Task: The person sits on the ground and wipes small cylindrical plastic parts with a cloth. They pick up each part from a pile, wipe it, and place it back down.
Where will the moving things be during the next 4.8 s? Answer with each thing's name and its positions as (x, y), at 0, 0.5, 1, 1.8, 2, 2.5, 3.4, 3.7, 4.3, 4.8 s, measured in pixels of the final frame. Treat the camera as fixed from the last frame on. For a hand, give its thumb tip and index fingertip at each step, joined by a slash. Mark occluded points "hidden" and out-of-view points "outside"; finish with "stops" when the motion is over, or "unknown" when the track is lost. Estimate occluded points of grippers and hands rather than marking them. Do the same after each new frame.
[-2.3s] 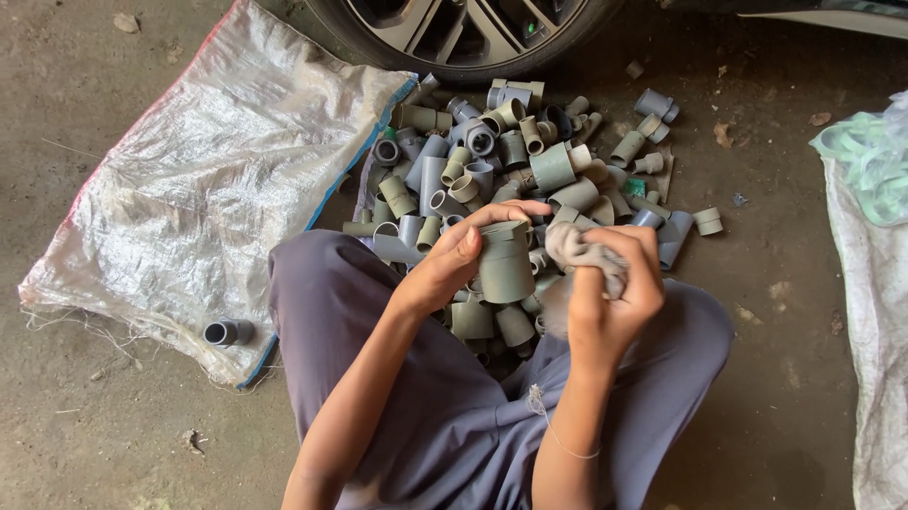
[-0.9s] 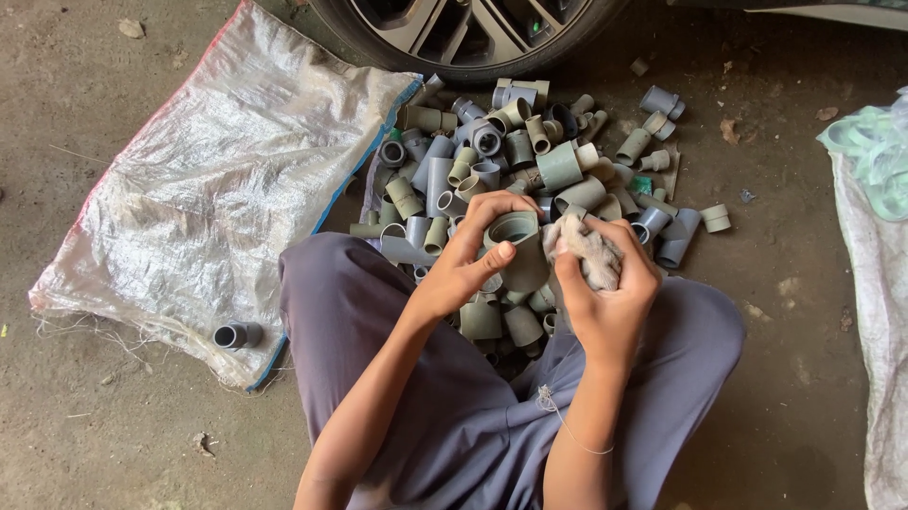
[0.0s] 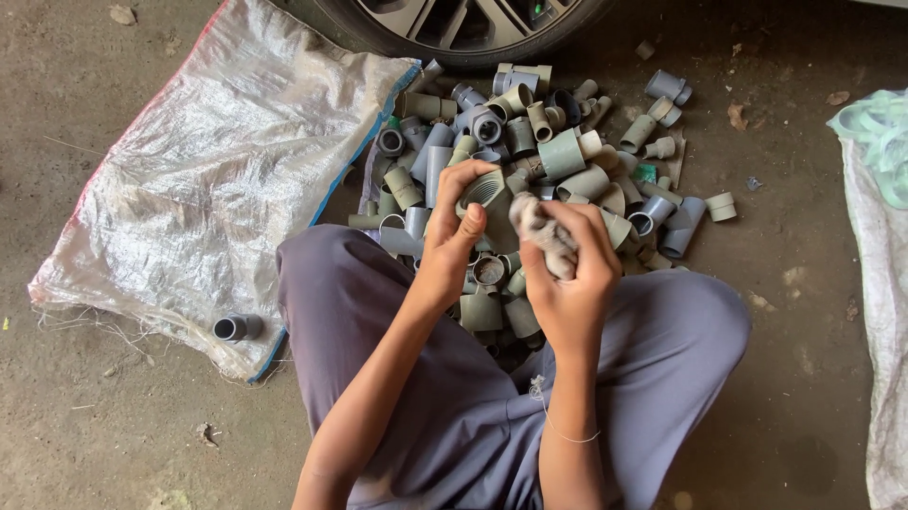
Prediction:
off-white cloth rag: (545, 235) (539, 270) (550, 253) (571, 236) (561, 250) (504, 235) (519, 258) (517, 260) (505, 271) (485, 249)
large gray-green pipe adapter: (488, 203) (480, 199) (497, 248) (474, 191) (478, 194) (467, 192) (466, 192) (469, 198) (467, 196) (450, 191)
left hand: (478, 202)/(495, 167) (440, 194)/(471, 152) (451, 217)/(514, 195) (417, 176)/(464, 148) (420, 174)/(476, 154) (417, 172)/(456, 147) (413, 180)/(450, 149) (417, 185)/(453, 156) (429, 196)/(446, 155) (405, 181)/(430, 152)
right hand: (534, 223)/(543, 207) (515, 271)/(525, 256) (536, 234)/(540, 219) (577, 219)/(578, 209) (535, 234)/(563, 214) (501, 250)/(499, 203) (502, 243)/(513, 220) (500, 239)/(501, 225) (498, 235)/(523, 218) (480, 239)/(494, 210)

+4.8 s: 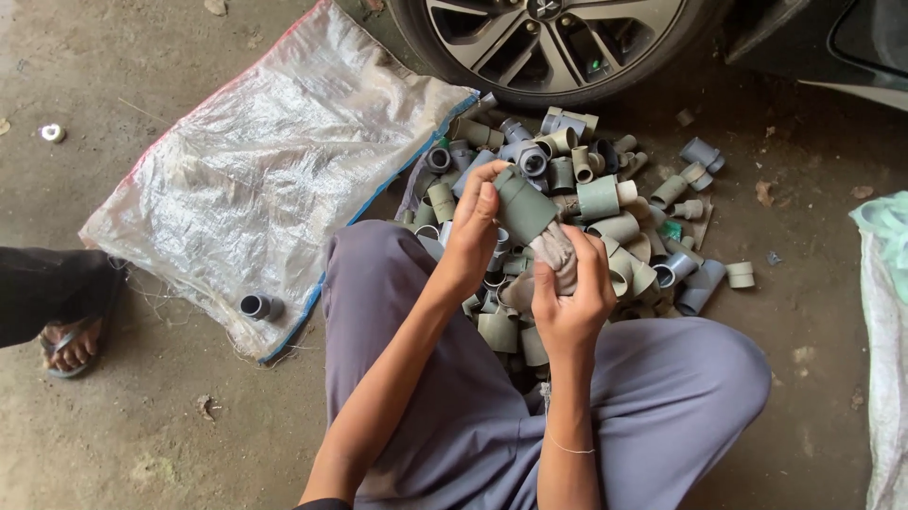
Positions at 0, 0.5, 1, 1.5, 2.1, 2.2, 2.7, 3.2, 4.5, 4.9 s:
off-white cloth rag: (548, 261) (535, 299) (558, 259) (536, 285) (534, 290) (559, 244) (561, 275) (572, 289) (439, 227) (491, 240)
large gray-green pipe adapter: (522, 205) (537, 221) (521, 206) (532, 216) (542, 228) (561, 245) (576, 237) (569, 240) (560, 249) (598, 257)
left hand: (487, 189)/(508, 169) (512, 206)/(531, 174) (485, 183)/(507, 165) (501, 195)/(525, 178) (573, 263)/(551, 189) (590, 278)/(577, 209) (551, 241)/(554, 234) (536, 234)/(546, 237) (409, 189)/(468, 164) (502, 167)/(513, 169)
right hand: (544, 251)/(563, 228) (562, 250)/(561, 248) (532, 245)/(561, 225) (554, 247)/(564, 237) (570, 248)/(570, 217) (586, 282)/(584, 221) (618, 243)/(618, 221) (620, 257)/(629, 227) (522, 249)/(552, 225) (557, 255)/(595, 228)

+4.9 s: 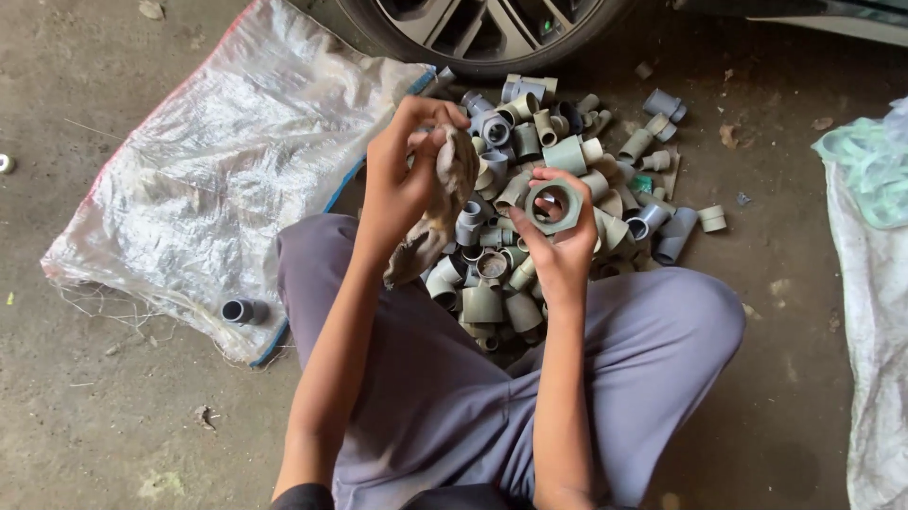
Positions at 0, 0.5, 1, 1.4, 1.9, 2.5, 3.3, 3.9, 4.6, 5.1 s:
off-white cloth rag: (440, 198) (534, 157) (542, 199) (533, 222) (524, 234) (477, 277) (625, 268) (647, 238) (688, 218) (620, 215)
large gray-green pipe adapter: (552, 207) (590, 202) (595, 173) (570, 155) (153, 139) (197, 319) (205, 310) stops
blue-gray threaded pipe adapter: (470, 222) (470, 222) (470, 222) (470, 222) (470, 222) (470, 222) (470, 222) (470, 222) (470, 222) (450, 210)
left hand: (439, 124)/(451, 125) (499, 108)/(511, 115) (551, 158)/(561, 162) (555, 174)/(560, 174) (177, 158)/(178, 157) (197, 315)/(203, 298) (399, 317)/(485, 273) (564, 347)/(610, 321) (418, 221)/(401, 204) (466, 232)/(467, 195)
right hand: (511, 209)/(545, 178) (544, 199)/(587, 168) (613, 175)/(607, 151) (552, 188)/(555, 177) (536, 217)/(554, 211) (467, 272)/(491, 240) (648, 257)/(656, 251) (664, 229)/(675, 210) (706, 216)/(684, 219) (637, 187)/(648, 177)

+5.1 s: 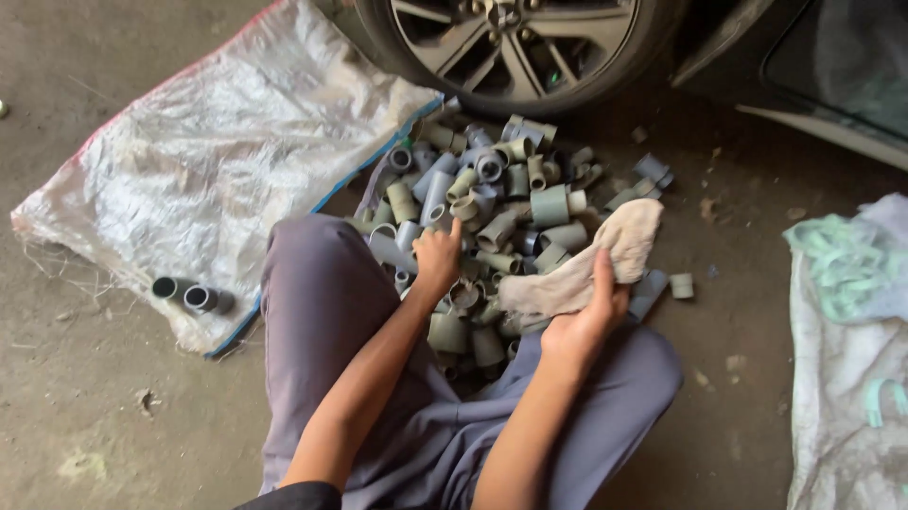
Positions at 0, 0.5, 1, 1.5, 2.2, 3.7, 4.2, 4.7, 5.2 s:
off-white cloth rag: (589, 269) (555, 261) (522, 218) (495, 275) (492, 289) (550, 246) (509, 273) (491, 289) (527, 269)
blue-gray threaded pipe adapter: (438, 231) (483, 201) (480, 205) (472, 217) (509, 200) (505, 232) (486, 244) (476, 220) (517, 188)
left hand: (449, 255)/(456, 221) (488, 226)/(480, 166) (501, 222)/(494, 159) (447, 173)/(480, 178) (516, 203)/(499, 174) (511, 214)/(538, 184) (480, 195)/(520, 211) (446, 192)/(475, 182) (499, 191)/(504, 155)
right hand: (607, 247)/(620, 239) (566, 254)/(585, 231) (537, 241)/(522, 198) (520, 213)/(516, 201) (533, 195)/(517, 220) (561, 243)/(539, 239) (538, 230)/(532, 220) (513, 226)/(503, 222) (542, 224)/(543, 213)

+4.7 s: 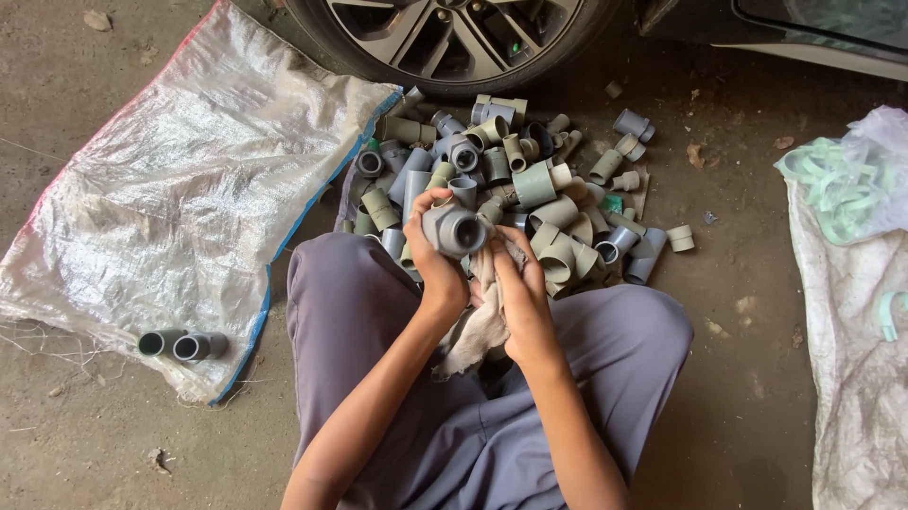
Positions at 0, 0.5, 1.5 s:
off-white cloth rag: (482, 309) (516, 281) (529, 262)
blue-gray threaded pipe adapter: (454, 229) (491, 191) (516, 223)
left hand: (413, 210)/(444, 193) (470, 203)/(468, 162) (500, 236)/(509, 203)
right hand: (493, 237)/(481, 233) (525, 230)/(523, 216) (520, 252)/(519, 235)

